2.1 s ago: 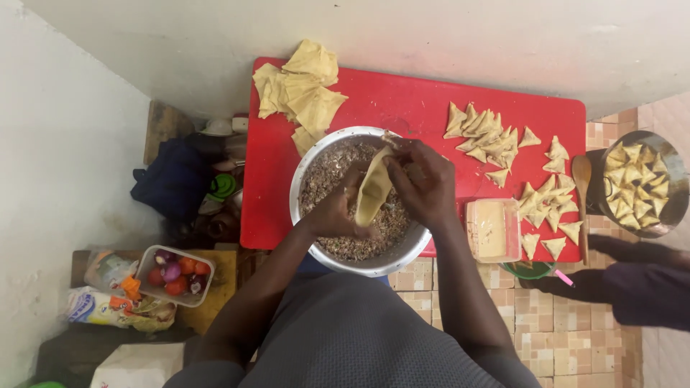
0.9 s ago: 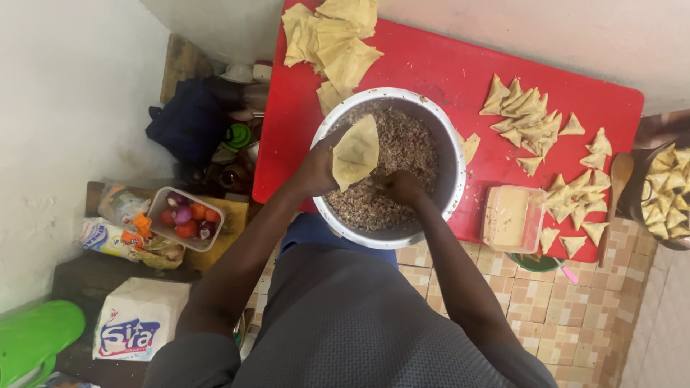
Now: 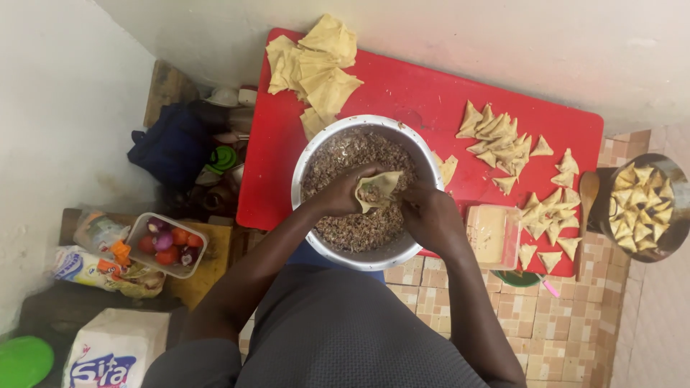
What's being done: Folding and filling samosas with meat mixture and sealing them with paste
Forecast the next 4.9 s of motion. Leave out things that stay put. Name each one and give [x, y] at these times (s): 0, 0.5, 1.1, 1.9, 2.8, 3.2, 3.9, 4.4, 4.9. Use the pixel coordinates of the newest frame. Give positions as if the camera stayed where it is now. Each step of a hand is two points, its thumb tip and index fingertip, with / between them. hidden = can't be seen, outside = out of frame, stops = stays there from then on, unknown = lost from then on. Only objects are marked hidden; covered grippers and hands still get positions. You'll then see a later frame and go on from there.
samosa pastry: [376, 191] [349, 181] [371, 168] [364, 188] [428, 197] [441, 185] [443, 199] [413, 168] [477, 189]
metal spoon: [392, 196] [369, 210] hidden hidden hidden hidden hidden hidden [354, 206]
left hand: [371, 211]/[387, 178] [347, 206]/[351, 174] [384, 197]/[381, 180] [378, 210]/[385, 198] [424, 188]/[423, 184] [439, 179]/[438, 173] [440, 211]/[448, 186] [408, 155]/[408, 143] [491, 188]/[484, 184]
right hand: [398, 203]/[401, 211] [377, 210]/[392, 193] [401, 206]/[385, 183] [372, 212]/[368, 195] [457, 203]/[469, 199] [487, 250]/[485, 232] [504, 215]/[514, 204] [417, 189]/[433, 196] [496, 221]/[514, 212]

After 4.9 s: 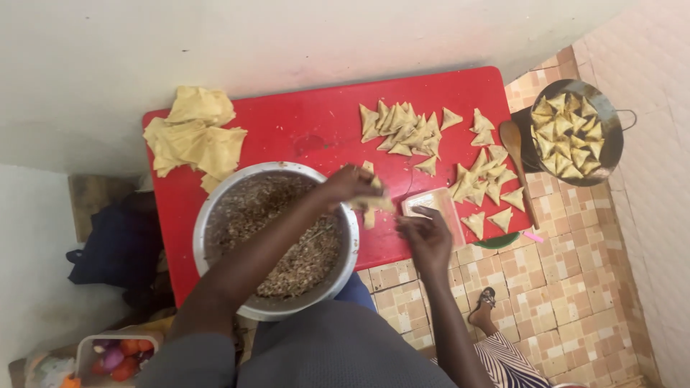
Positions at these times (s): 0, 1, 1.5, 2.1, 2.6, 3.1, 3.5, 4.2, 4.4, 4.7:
samosa pastry: hidden hidden [342, 143] [282, 213] [247, 236] [210, 233] [249, 227] [265, 246] [263, 234] [267, 226]
metal spoon: [320, 231] [320, 231] [320, 231] [320, 231] [319, 229] [318, 227] [331, 206] hidden hidden hidden
left hand: [384, 194]/[379, 191] [326, 198]/[320, 183] [343, 185]/[343, 164] [285, 221]/[281, 185] [265, 275]/[253, 217] [230, 251]/[203, 210] [261, 249]/[246, 212] [285, 269]/[277, 230] [285, 256]/[283, 238] [285, 250]/[279, 230]
right hand: [400, 224]/[413, 209] [359, 208]/[363, 198] [348, 169]/[366, 165] [283, 214]/[291, 186] [302, 227]/[305, 224] [296, 245]/[293, 245] [309, 238]/[308, 234] [268, 226]/[276, 215] [291, 255]/[281, 248] [285, 259]/[266, 220]

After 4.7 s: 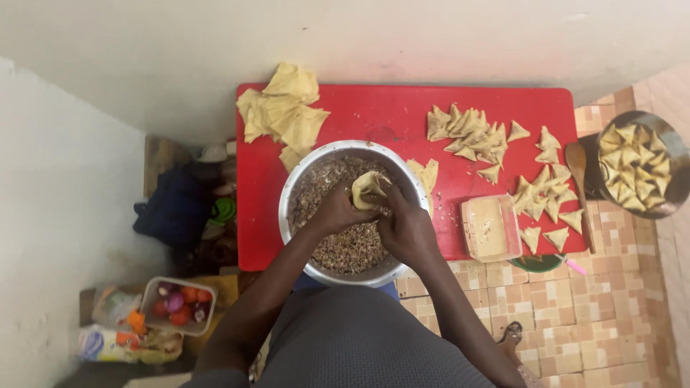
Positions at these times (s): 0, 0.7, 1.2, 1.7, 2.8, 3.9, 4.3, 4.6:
samosa pastry: [368, 190] [383, 207] [433, 201] [448, 175] [455, 179] hidden hidden hidden
left hand: [378, 216]/[371, 199] [408, 224]/[409, 214] [436, 200]/[435, 193] [450, 184]/[452, 163] [467, 191]/[462, 161] [416, 154]/[416, 148] [388, 192]/[386, 186] [402, 187]/[403, 183]
right hand: [384, 221]/[375, 182] [397, 221]/[397, 208] [482, 225]/[484, 209] [491, 244]/[488, 239] [462, 197]/[487, 177] [421, 200]/[423, 184] [418, 200]/[418, 185] [415, 200]/[417, 184]

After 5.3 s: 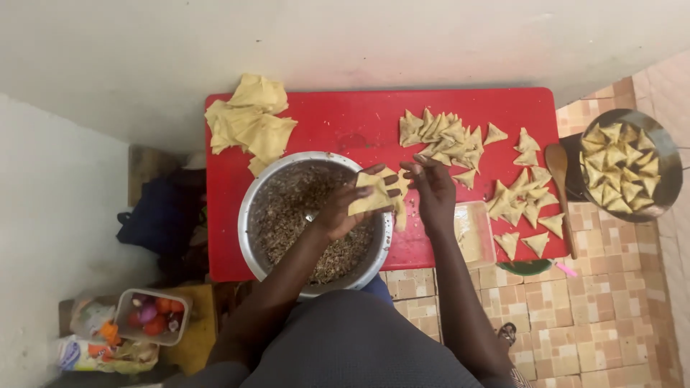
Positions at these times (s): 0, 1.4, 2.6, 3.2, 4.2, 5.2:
samosa pastry: [373, 191] [285, 208] [289, 211] [301, 234] [320, 244] [333, 222]
metal spoon: [310, 217] [310, 217] [334, 208] hidden [307, 222] [307, 222]
left hand: [373, 189]/[383, 166] [291, 227]/[284, 198] [294, 232]/[291, 196] [311, 259]/[314, 225] [333, 262]/[349, 223] [347, 246]/[352, 215]
right hand: [417, 169]/[414, 159] [302, 184]/[304, 177] [338, 224]/[335, 217] [304, 223]/[316, 215] [322, 227]/[321, 212] [340, 202]/[339, 194]

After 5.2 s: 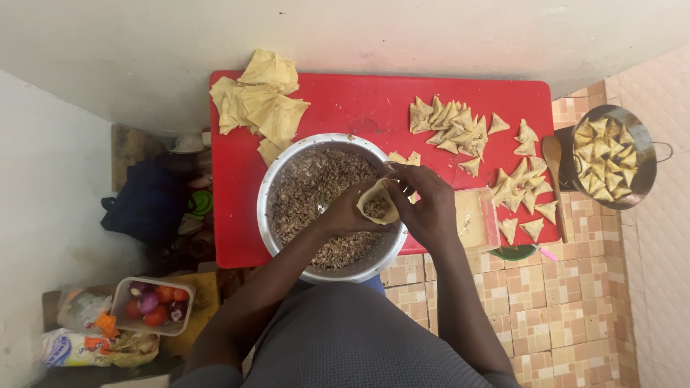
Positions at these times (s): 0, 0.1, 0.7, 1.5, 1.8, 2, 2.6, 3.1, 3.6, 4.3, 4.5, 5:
samosa pastry: [378, 203] [376, 196] [360, 191] [369, 192] [414, 184] [409, 185] [416, 170] [407, 186] [365, 171] [414, 181] [451, 162] [503, 132]
left hand: [390, 227]/[392, 196] [388, 223]/[389, 199] [375, 208]/[382, 193] [369, 179]/[387, 162] [405, 179]/[404, 176] [406, 186]/[404, 180] [406, 174]/[404, 162] [402, 194]/[402, 171] [362, 166]/[366, 164] [418, 186]/[409, 174] [454, 160]/[446, 151] [483, 165]/[506, 144]
right hand: [390, 181]/[391, 172] [390, 180]/[391, 163] [370, 206]/[361, 193] [371, 203]/[377, 184] [416, 191]/[431, 171] [467, 215]/[471, 202] [475, 239]/[467, 233] [443, 200]/[451, 181] [364, 193]/[371, 189] [445, 174]/[451, 165] [480, 195]/[487, 188] [526, 216]/[531, 211]

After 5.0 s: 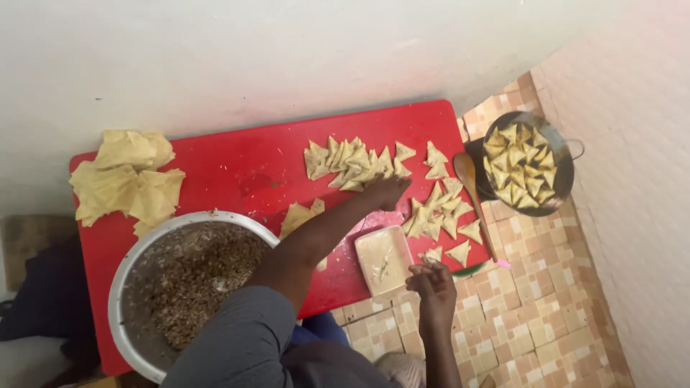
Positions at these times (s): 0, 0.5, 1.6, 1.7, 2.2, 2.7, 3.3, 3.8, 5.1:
samosa pastry: hidden hidden hidden hidden hidden hidden [305, 245] [260, 273] [155, 342]
left hand: [392, 205]/[411, 179] [265, 244]/[262, 228] [218, 295]/[223, 284] [225, 297]/[230, 285] [262, 316]/[268, 301] [257, 325]/[264, 307] [256, 284]/[282, 265] [247, 299]/[252, 278] outside/[176, 286]
right hand: [416, 274]/[422, 266] [320, 248]/[319, 236] [316, 266]/[325, 248] [323, 266]/[332, 253] [313, 256]/[322, 240] [317, 256]/[330, 234] [314, 261]/[321, 238] [270, 271]/[282, 245] [126, 321]/[113, 303]

